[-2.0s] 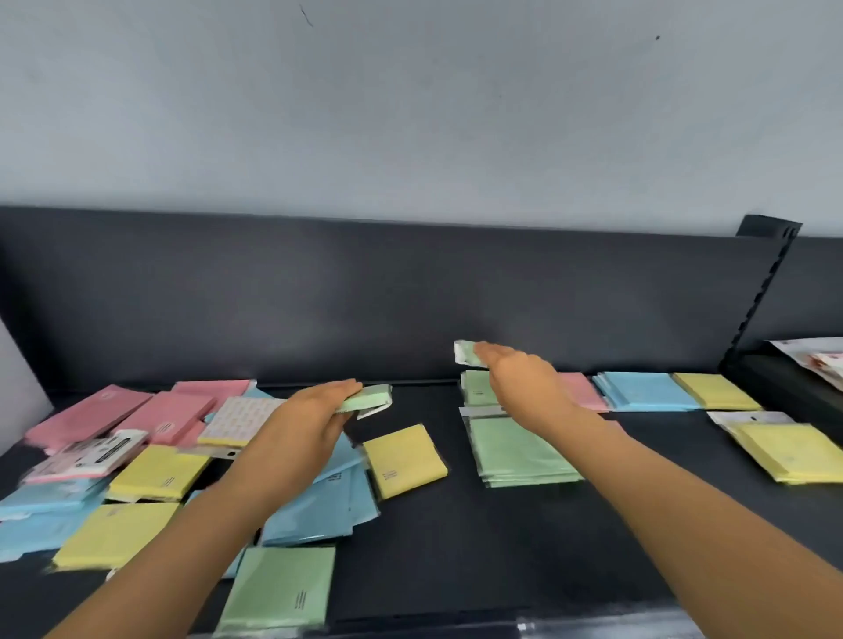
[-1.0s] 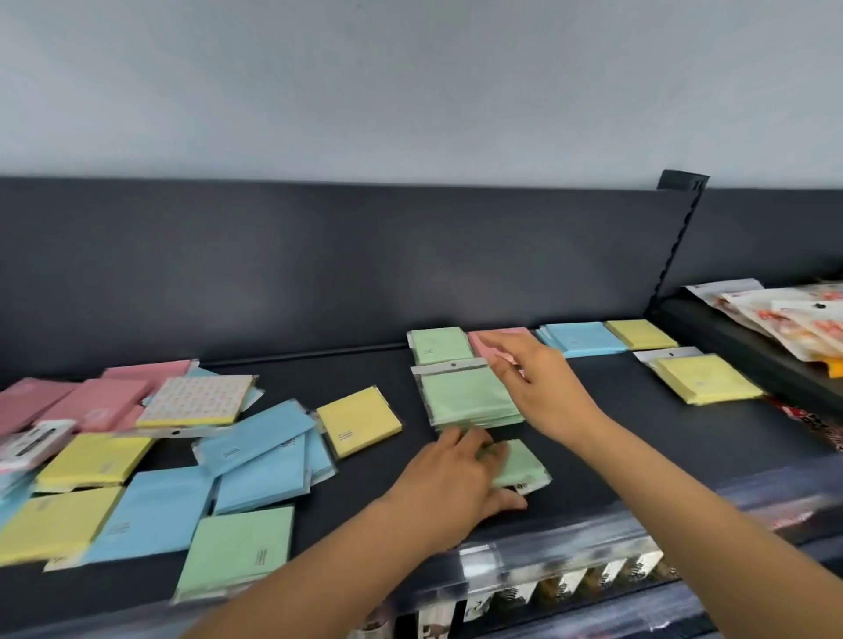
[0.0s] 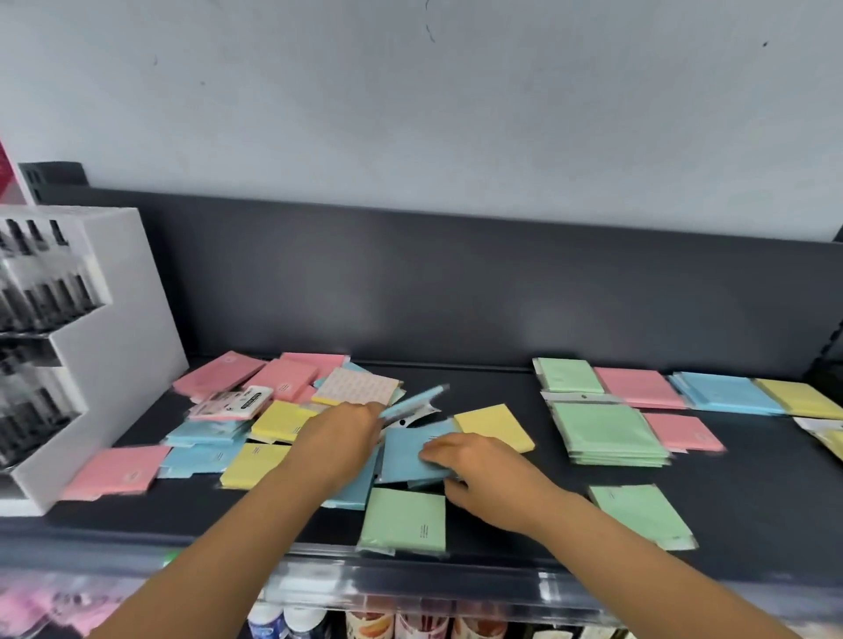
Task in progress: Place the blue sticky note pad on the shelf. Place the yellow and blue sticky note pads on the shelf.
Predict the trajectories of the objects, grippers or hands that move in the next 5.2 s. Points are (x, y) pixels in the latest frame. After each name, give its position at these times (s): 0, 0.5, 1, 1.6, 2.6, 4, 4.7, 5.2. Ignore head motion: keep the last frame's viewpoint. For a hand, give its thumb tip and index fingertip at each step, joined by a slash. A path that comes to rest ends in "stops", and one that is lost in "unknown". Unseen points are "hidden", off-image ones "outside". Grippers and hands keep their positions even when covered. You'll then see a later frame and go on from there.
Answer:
long blue sticky note pad: (411, 403) (395, 347) (568, 342) (756, 374) (747, 380) (718, 391) stops
blue sticky note pad: (414, 451) (481, 382) (616, 398) (769, 450) (774, 440) stops
yellow sticky note pad with patterned back: (356, 387) (356, 387) (356, 387) (356, 387) (356, 387) (356, 387) (340, 388) (337, 352)
left hand: (376, 416)/(376, 413) (372, 360)/(375, 363) (530, 356)/(535, 349) (734, 394)/(730, 391) (727, 378)/(735, 358) (486, 437)/(471, 411) (282, 388)/(290, 359) (268, 382)/(278, 326)
right hand: (445, 473)/(415, 445) (503, 396)/(496, 392) (657, 421)/(642, 408) outside/(799, 435) outside (597, 416)/(573, 388) (349, 428)/(357, 369) (356, 333)/(345, 338)

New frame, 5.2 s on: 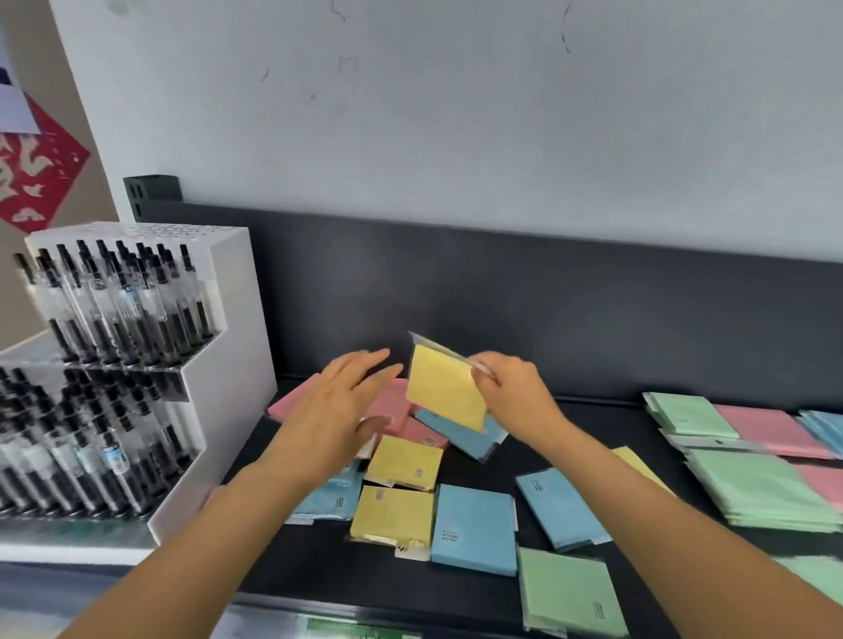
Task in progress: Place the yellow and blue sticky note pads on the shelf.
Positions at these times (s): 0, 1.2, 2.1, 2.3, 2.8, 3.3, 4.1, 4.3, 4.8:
yellow sticky note pad with patterned back: (447, 383) (442, 373) (735, 410) (771, 423) (777, 395) outside outside stops
long blue sticky note pad: (464, 433) (546, 381) outside outside outside stops
left hand: (391, 420)/(400, 359) (418, 394)/(431, 361) (767, 441)/(783, 395) (819, 438)/(833, 393) outside outside outside outside (658, 451)/(584, 409)
right hand: (480, 368)/(462, 371) (589, 405)/(581, 399) outside outside outside outside outside outside (714, 412)/(676, 387)

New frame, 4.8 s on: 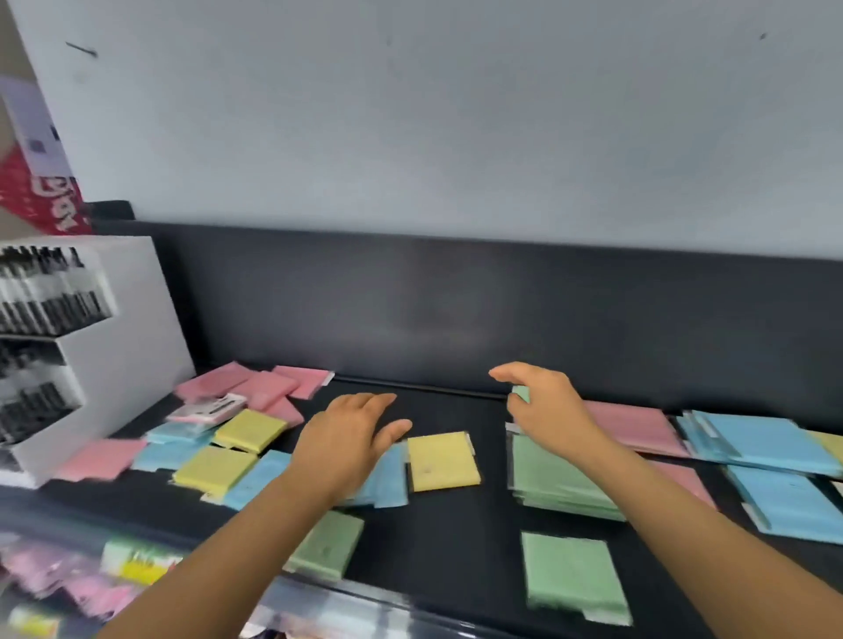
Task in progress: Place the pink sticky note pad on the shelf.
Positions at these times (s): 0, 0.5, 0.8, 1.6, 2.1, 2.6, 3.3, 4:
pink sticky note pad with printed label: (207, 410) (207, 410) (205, 408) (168, 387) (239, 359) (416, 365) (670, 429) (658, 473)
pink sticky note pad: (262, 389) (262, 389) (259, 386) (268, 376) (338, 353) (538, 393) (779, 466) (677, 534)
left hand: (414, 420)/(394, 388) (213, 406)/(217, 373) (190, 424)/(212, 392) (153, 389)/(150, 409) (216, 373)/(207, 384) (399, 376)/(404, 369) (645, 445)/(665, 432) (623, 439)/(623, 422)
right hand: (515, 395)/(488, 371) (295, 400)/(288, 376) (250, 396)/(263, 370) (261, 379)/(270, 369) (341, 356)/(345, 347) (567, 408)/(560, 402) outside (739, 570)/(722, 567)

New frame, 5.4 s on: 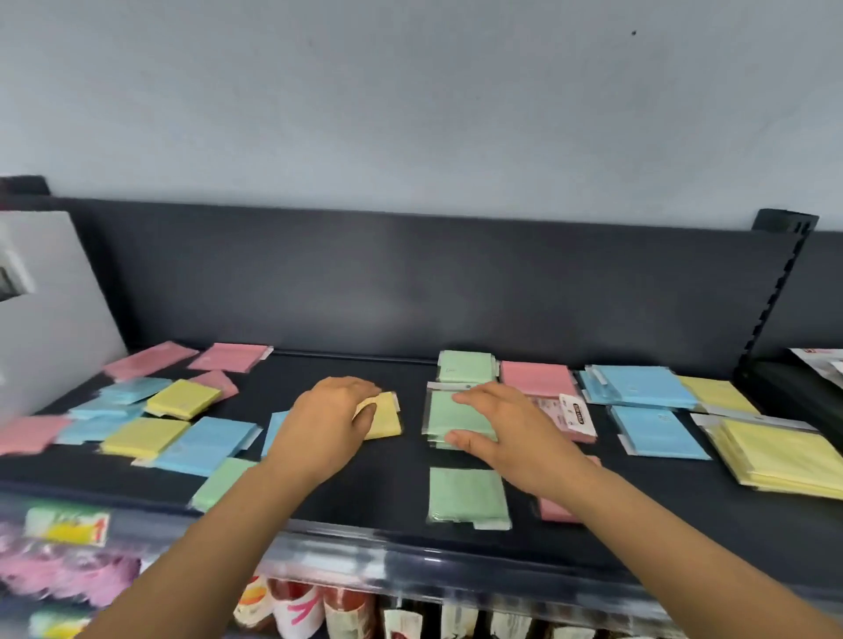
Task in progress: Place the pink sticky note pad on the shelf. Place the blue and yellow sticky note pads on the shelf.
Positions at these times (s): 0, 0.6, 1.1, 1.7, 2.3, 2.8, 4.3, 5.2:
small blue sticky note pad: (134, 390) (138, 390) (141, 390) (158, 350) (355, 334) (636, 425) (697, 497) (697, 497)
small yellow sticky note pad: (182, 398) (182, 398) (174, 398) (202, 368) (377, 361) (680, 362) (738, 366) (828, 544)
left hand: (373, 399)/(382, 381) (134, 398)/(152, 382) (139, 403)/(148, 374) (140, 357)/(140, 360) (335, 348)/(342, 330) (613, 431)/(615, 419) (666, 413)/(661, 405) (676, 440)/(666, 441)
right hand: (442, 429)/(446, 383) (181, 415)/(204, 380) (164, 410)/(193, 397) (204, 365)/(214, 364) (390, 359)/(383, 350) (704, 374)/(686, 357) (775, 371)/(752, 353) (812, 501)/(787, 486)

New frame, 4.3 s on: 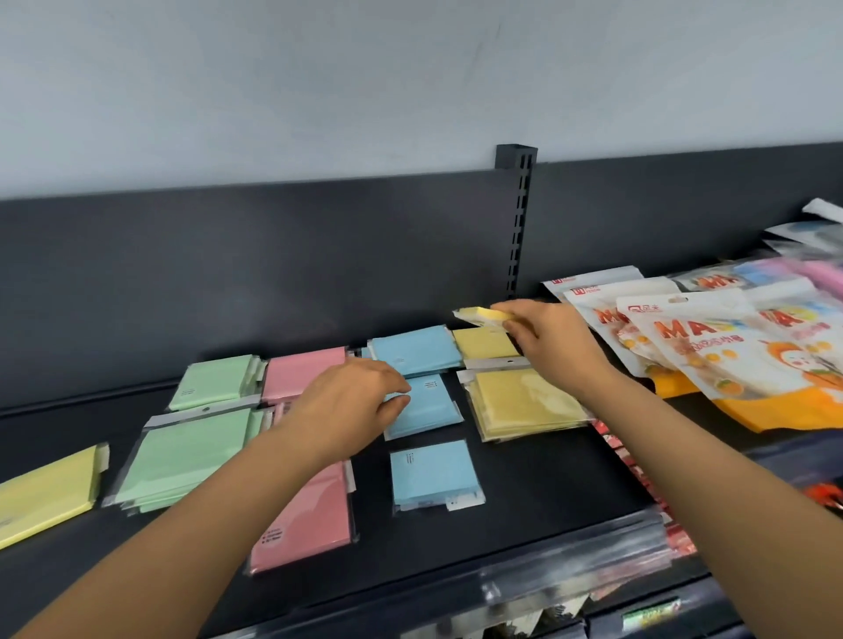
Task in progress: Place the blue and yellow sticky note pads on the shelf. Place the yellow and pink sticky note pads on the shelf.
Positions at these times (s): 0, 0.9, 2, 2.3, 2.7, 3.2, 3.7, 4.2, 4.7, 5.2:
small yellow sticky note pad: (483, 316) (542, 491) hidden hidden hidden hidden hidden (540, 493) stops
yellow sticky note pad: outside outside outside outside outside outside outside outside (110, 477) (212, 461)
small pink sticky note pad: outside outside outside outside outside outside outside outside (274, 443) (314, 503)
left hand: (409, 389)/(414, 377) (411, 421)/(410, 420) outside outside outside outside outside outside (36, 539)/(119, 436) (215, 499)/(176, 379)
right hand: (508, 317)/(492, 301) (519, 455)/(507, 441) outside outside outside outside outside outside (289, 462)/(267, 434) (360, 499)/(305, 483)

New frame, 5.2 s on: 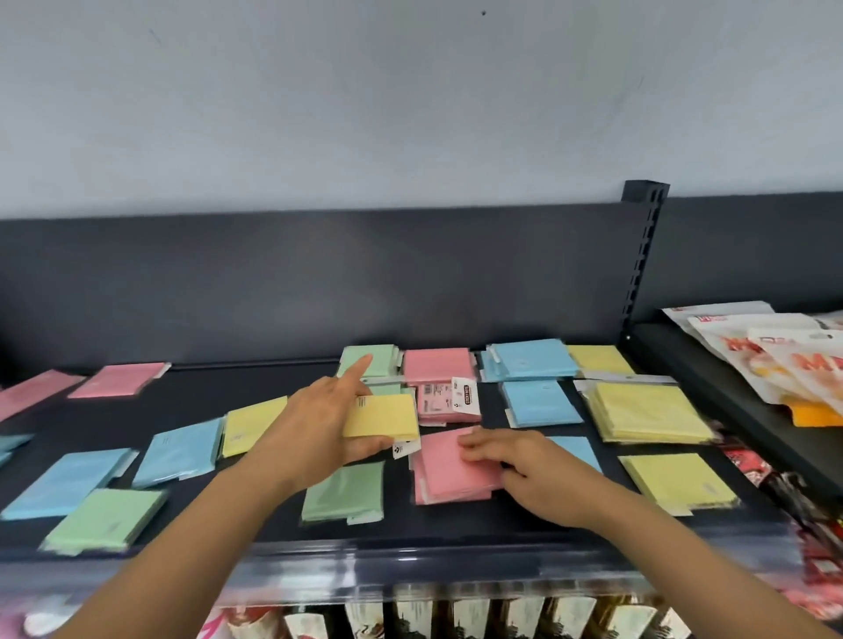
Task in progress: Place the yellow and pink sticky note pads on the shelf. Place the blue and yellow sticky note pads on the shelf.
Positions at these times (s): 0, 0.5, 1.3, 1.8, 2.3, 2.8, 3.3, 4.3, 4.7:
yellow sticky note pad: (382, 416) (418, 396) (548, 419) (681, 465) (671, 469) stops
blue sticky note pad: (179, 452) (179, 452) (179, 452) (179, 452) (179, 452) (179, 452) (179, 452) (178, 379) (257, 363)
yellow sticky note pad: (253, 426) (253, 426) (253, 426) (253, 426) (253, 426) (253, 426) (246, 427) (228, 379) (315, 358)
left hand: (395, 440)/(370, 348) (433, 419)/(421, 335) (562, 446)/(556, 380) (578, 437)/(591, 399) (453, 426)/(462, 408) (254, 447)/(269, 425) (119, 441)/(145, 407) (137, 386)/(171, 344) (213, 374)/(246, 328)
right hand: (499, 465)/(453, 445) (440, 380)/(449, 340) (538, 460)/(538, 380) (697, 493)/(667, 425) (577, 408)/(564, 362) (360, 420)/(347, 380) (234, 458)/(245, 399) (230, 398)/(237, 365) (322, 382)/(320, 345)

